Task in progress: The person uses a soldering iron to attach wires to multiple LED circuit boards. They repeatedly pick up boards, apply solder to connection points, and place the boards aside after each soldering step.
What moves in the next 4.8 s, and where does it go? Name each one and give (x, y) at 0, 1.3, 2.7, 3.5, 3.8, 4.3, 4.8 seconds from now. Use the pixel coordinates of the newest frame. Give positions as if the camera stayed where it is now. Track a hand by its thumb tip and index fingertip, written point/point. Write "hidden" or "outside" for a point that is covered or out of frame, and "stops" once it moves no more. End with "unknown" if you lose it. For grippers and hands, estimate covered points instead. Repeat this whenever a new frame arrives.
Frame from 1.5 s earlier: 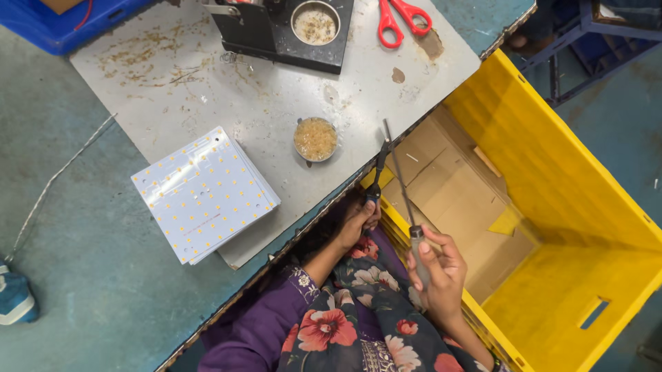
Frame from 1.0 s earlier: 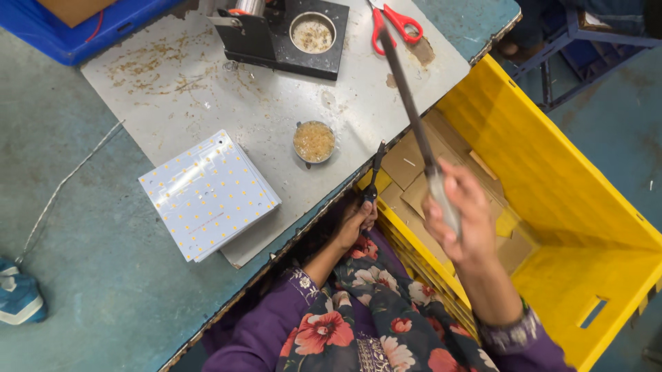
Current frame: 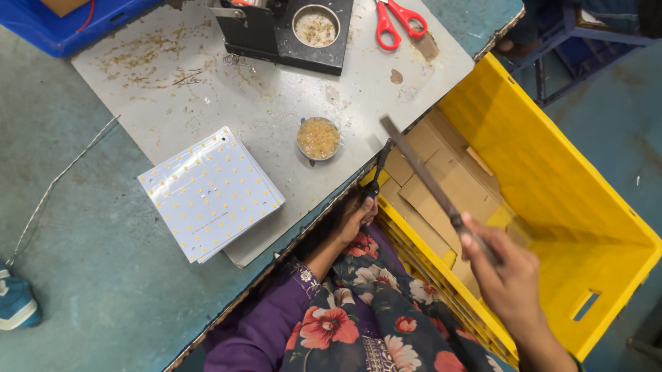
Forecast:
flat metal file with whitish handle: (440, 194) (430, 203) (407, 178) (405, 131) (425, 202) (450, 145) (470, 207)
left hand: (370, 199)/(374, 208) (368, 199)/(370, 207) (368, 200)/(369, 214) (366, 199)/(372, 210) (367, 201)/(372, 213) (371, 203)/(367, 187) (381, 211)/(379, 202)
right hand: (465, 239)/(465, 218) (454, 247)/(457, 231) (424, 223)/(430, 208) (426, 180)/(428, 163) (441, 246)/(446, 231) (466, 197)/(470, 178) (478, 249)/(489, 241)

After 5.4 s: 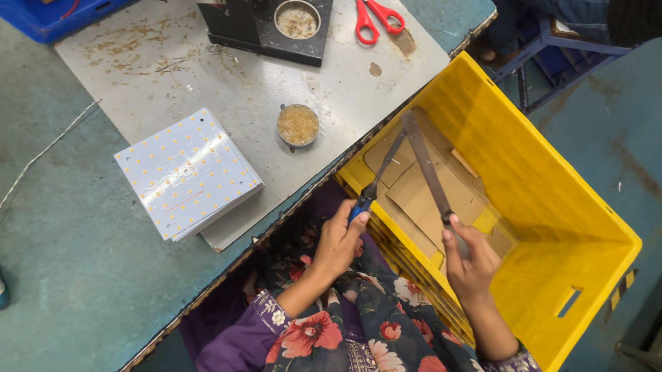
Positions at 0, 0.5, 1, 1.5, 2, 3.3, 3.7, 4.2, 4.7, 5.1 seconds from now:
flat metal file with whitish handle: (435, 189) (399, 176) (412, 209) (378, 145) (405, 165) (401, 103) (420, 168) (431, 159) (427, 188) (429, 121)
blue-handled soldering iron: (368, 193) (356, 180) (358, 177) (360, 179) (356, 179) stops
left hand: (365, 213)/(366, 210) (355, 194)/(363, 194) (353, 188)/(365, 186) (352, 189)/(369, 196) (348, 189)/(366, 198) (342, 186)/(360, 194) (342, 187)/(359, 197) (355, 194)/(355, 187) stops
right hand: (445, 228)/(452, 219) (412, 212)/(417, 200) (421, 242)/(425, 226) (393, 181)/(398, 173) (424, 194)/(427, 186) (427, 156)/(430, 140) (442, 196)/(440, 183) (450, 197)/(456, 187) (445, 224)/(450, 218) (447, 172)/(454, 162)

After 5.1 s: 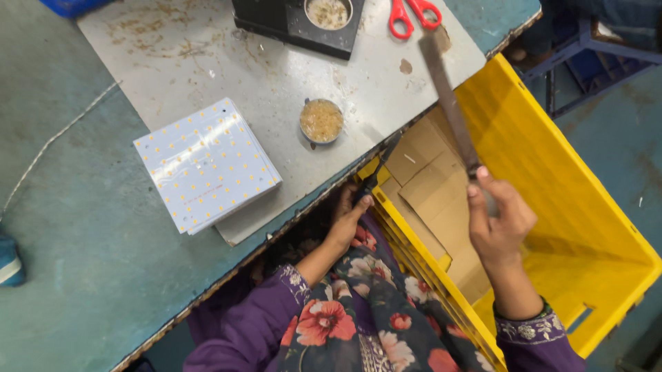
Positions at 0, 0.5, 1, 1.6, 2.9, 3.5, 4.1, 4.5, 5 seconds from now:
flat metal file with whitish handle: (459, 129) (429, 155) (425, 168) (432, 192) (430, 170) (413, 150) (472, 151) (452, 186) (454, 199)
left hand: (369, 197)/(366, 189) (370, 196)/(367, 190) (369, 197)/(370, 190) (366, 196)/(377, 193) (358, 193)/(373, 202) (358, 194)/(374, 204) (365, 199)/(376, 197) (373, 186)/(383, 185) (376, 184)/(378, 176)
right hand: (473, 183)/(482, 174) (447, 193)/(450, 186) (441, 201)/(445, 195) (458, 226)/(448, 212) (451, 198)/(453, 188) (433, 180)/(437, 171) (494, 193)/(495, 172) (465, 234)/(470, 213) (469, 251)/(473, 229)

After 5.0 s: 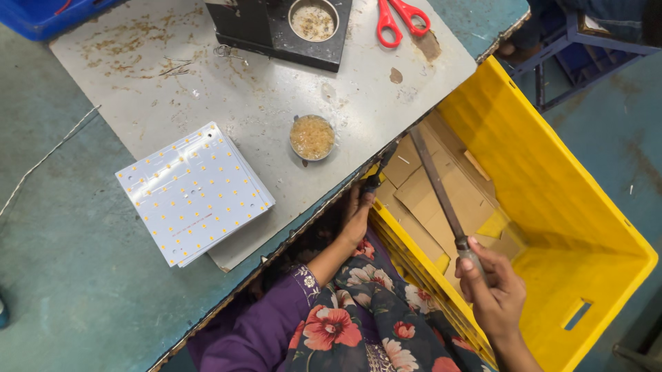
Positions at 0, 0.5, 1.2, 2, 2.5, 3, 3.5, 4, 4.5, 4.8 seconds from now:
flat metal file with whitish handle: (449, 212) (455, 167) (438, 160) (453, 189) (424, 140) (466, 209) (480, 194) (480, 208) (488, 208) (483, 215)
blue-handled soldering iron: (372, 182) (374, 183) (374, 183) (374, 183) (375, 186) (380, 201) (397, 216) (396, 217) (393, 215) (390, 212)
left hand: (369, 193)/(371, 184) (371, 197)/(369, 182) (371, 193)/(374, 194) (371, 193)/(376, 192) (369, 196)/(384, 200) (371, 213)/(385, 216) (386, 228)/(388, 228) (379, 224)/(394, 245) (377, 226)/(392, 242) (375, 221)/(386, 235)
right hand: (466, 266)/(469, 243) (471, 222)/(475, 201) (461, 210)/(460, 187) (477, 238)/(478, 215) (460, 176)/(448, 159) (506, 243)/(488, 226) (515, 229)/(501, 210) (515, 243)/(501, 230) (518, 245)/(501, 230) (518, 252)/(504, 240)

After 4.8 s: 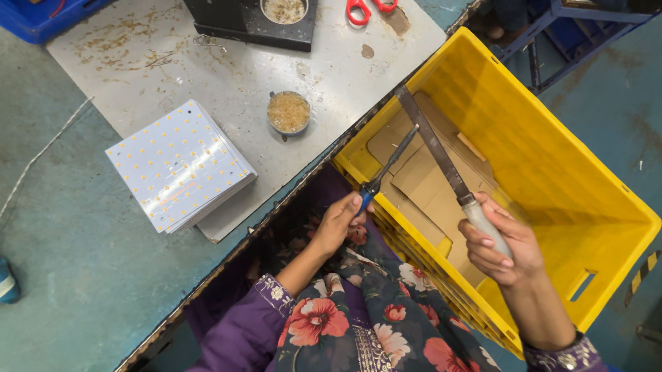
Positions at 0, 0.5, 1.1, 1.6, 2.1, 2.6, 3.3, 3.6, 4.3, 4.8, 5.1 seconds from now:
flat metal file with whitish handle: (454, 176) (451, 168) (458, 172) (460, 172) (460, 171) (451, 172) (456, 175) (480, 181) (395, 43) (396, 41) (378, 27)
blue-handled soldering iron: (371, 187) (384, 196) (381, 198) (389, 201) (380, 191) (370, 187) (384, 198) (370, 184) (327, 219) stops
red-handled scissors: (366, 4) (366, 4) (366, 4) (366, 4) (366, 4) (366, 4) (366, 4) (366, 4) (366, 4) outside outside
left hand: (357, 196)/(370, 210) (365, 201)/(375, 215) (364, 201)/(375, 216) (368, 201)/(378, 218) (359, 197)/(368, 221) (358, 196)/(367, 216) (365, 198)/(373, 217) (353, 192)/(363, 209) (315, 226)/(338, 237) stops
right hand: (491, 208)/(474, 196) (485, 201)/(465, 190) (488, 201)/(473, 197) (487, 198)/(474, 205) (489, 197)/(487, 218) (482, 200)/(482, 224) (485, 199)/(488, 225) (512, 213)/(497, 216) (407, 78)/(414, 56) (406, 75)/(411, 54) (392, 52)/(392, 26)

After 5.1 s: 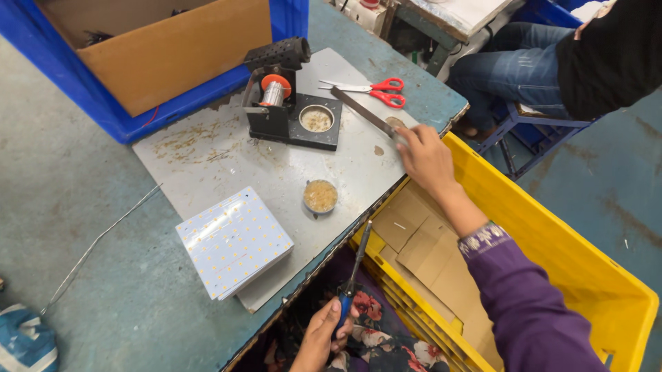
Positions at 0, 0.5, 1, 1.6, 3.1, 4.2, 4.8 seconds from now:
flat metal file with whitish handle: (381, 124) (375, 107) stops
blue-handled soldering iron: (346, 292) (375, 271) (482, 230) (403, 63) (276, 36) (283, 61) (283, 61)
left hand: (334, 302)/(354, 315) (365, 290)/(383, 293) (440, 257)/(433, 237) outside/(134, 360) outside/(173, 358) (109, 365)/(107, 343) (250, 146)/(240, 139)
right hand: (399, 147)/(398, 129) (448, 195)/(439, 191) (469, 233)/(454, 215) (415, 79)/(427, 60) (315, 52)/(313, 19) (312, 159)/(318, 88) (306, 160)/(322, 88)

